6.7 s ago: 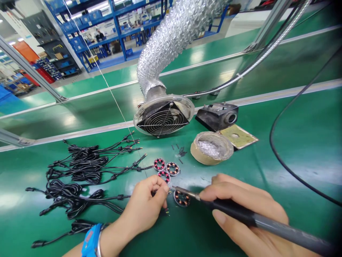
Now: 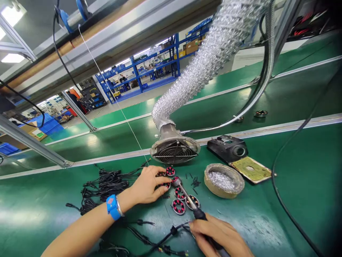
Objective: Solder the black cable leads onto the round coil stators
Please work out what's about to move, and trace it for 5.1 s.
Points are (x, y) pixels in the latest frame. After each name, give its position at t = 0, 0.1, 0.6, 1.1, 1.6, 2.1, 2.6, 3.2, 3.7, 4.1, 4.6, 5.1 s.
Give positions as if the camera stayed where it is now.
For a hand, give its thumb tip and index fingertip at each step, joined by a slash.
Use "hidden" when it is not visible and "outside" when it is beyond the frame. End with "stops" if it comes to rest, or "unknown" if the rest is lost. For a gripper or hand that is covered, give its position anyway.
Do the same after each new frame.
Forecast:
soldering iron: hidden (203, 220) (212, 245) (221, 240) (213, 238) (258, 252) (256, 255) outside (243, 247) (217, 244) (214, 245) (215, 239)
bundled black cable: hidden (120, 252) (108, 246) (112, 241) (115, 238) (113, 240) (113, 240) stops
thin silver solder wire: (118, 105) (118, 105) (118, 105) (129, 129) (129, 130) (130, 130) (131, 131) stops
left hand: (164, 187)/(169, 179) (156, 184)/(161, 179) (186, 226)/(187, 239) (187, 224)/(184, 233) (186, 223)/(180, 231) (183, 222)/(181, 228) (182, 224)/(181, 231) (184, 225)/(182, 232) (187, 222)/(182, 232) (187, 226)/(185, 241) (192, 228)/(185, 241) (189, 226)/(180, 233)

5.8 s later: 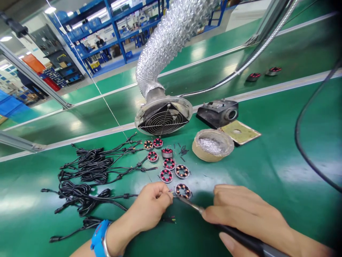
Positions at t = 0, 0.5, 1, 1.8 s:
soldering iron: (246, 240) (240, 239) (267, 199) (201, 202)
right hand: (230, 226)/(210, 224) (223, 226)/(207, 226) (230, 179)/(221, 167) (187, 194)/(182, 199)

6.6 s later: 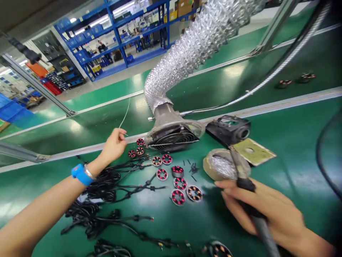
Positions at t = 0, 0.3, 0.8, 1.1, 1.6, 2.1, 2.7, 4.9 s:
soldering iron: hidden (241, 228) (229, 230) (223, 221) (224, 231) (228, 237) (228, 233) (199, 210)
round copper coil stator: (194, 193) (194, 193) (194, 195) (197, 197) (201, 223) (202, 228) (200, 221) (186, 211)
thin silver solder wire: (126, 114) (150, 146) (128, 121) (133, 101) (115, 113) (134, 106) (106, 116) hidden
left hand: (129, 142)/(128, 136) (161, 207)/(164, 208) (164, 216)/(163, 211) (171, 216)/(169, 208) (195, 223)/(190, 232) (191, 227)/(194, 228) (196, 234)/(191, 233) unknown

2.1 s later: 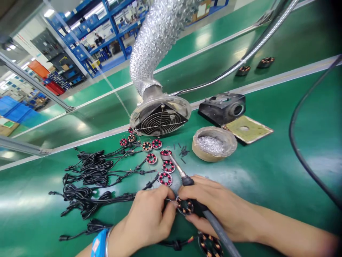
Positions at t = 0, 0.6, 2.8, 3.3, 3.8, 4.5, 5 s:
soldering iron: (204, 211) (205, 207) (182, 189) (187, 202) (195, 223) (196, 209) (200, 203)
round copper coil stator: (185, 206) (183, 200) (175, 194) hidden hidden (170, 204) (173, 203)
bundled black cable: (79, 194) (79, 193) hidden hidden hidden (77, 204) (79, 202)
thin silver solder wire: (115, 91) (85, 101) hidden hidden (105, 51) (78, 78) (94, 87)
left hand: (172, 204)/(176, 205) (176, 210)/(173, 210) unknown
right hand: (194, 207)/(184, 204) (191, 203)/(185, 198) (173, 209)/(166, 180) unknown

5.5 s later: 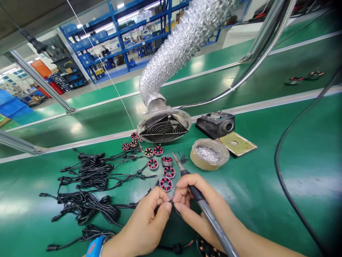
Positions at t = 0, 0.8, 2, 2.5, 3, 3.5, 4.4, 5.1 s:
soldering iron: (202, 203) (201, 205) (192, 219) (201, 211) (239, 211) (236, 213) (241, 225) (217, 212)
bundled black cable: (79, 201) (79, 200) (79, 198) (80, 197) (82, 196) (83, 195) (83, 194) (81, 195)
thin silver solder wire: (120, 97) (112, 99) (109, 101) (111, 101) (110, 103) (111, 103) (111, 104) (108, 103)
left hand: (170, 201)/(167, 209) (169, 209)/(167, 217) (168, 204)/(165, 211) (168, 198)/(164, 204) (164, 199)/(162, 205) (165, 200)/(162, 206) (166, 199)/(162, 206) (167, 201)/(164, 209)
right hand: (179, 202)/(178, 189) (179, 200)/(176, 191) (183, 206)/(170, 210) (192, 208)/(175, 196) (212, 204)/(198, 197) (210, 206)/(201, 207) (214, 216)/(201, 212) (193, 200)/(179, 191)

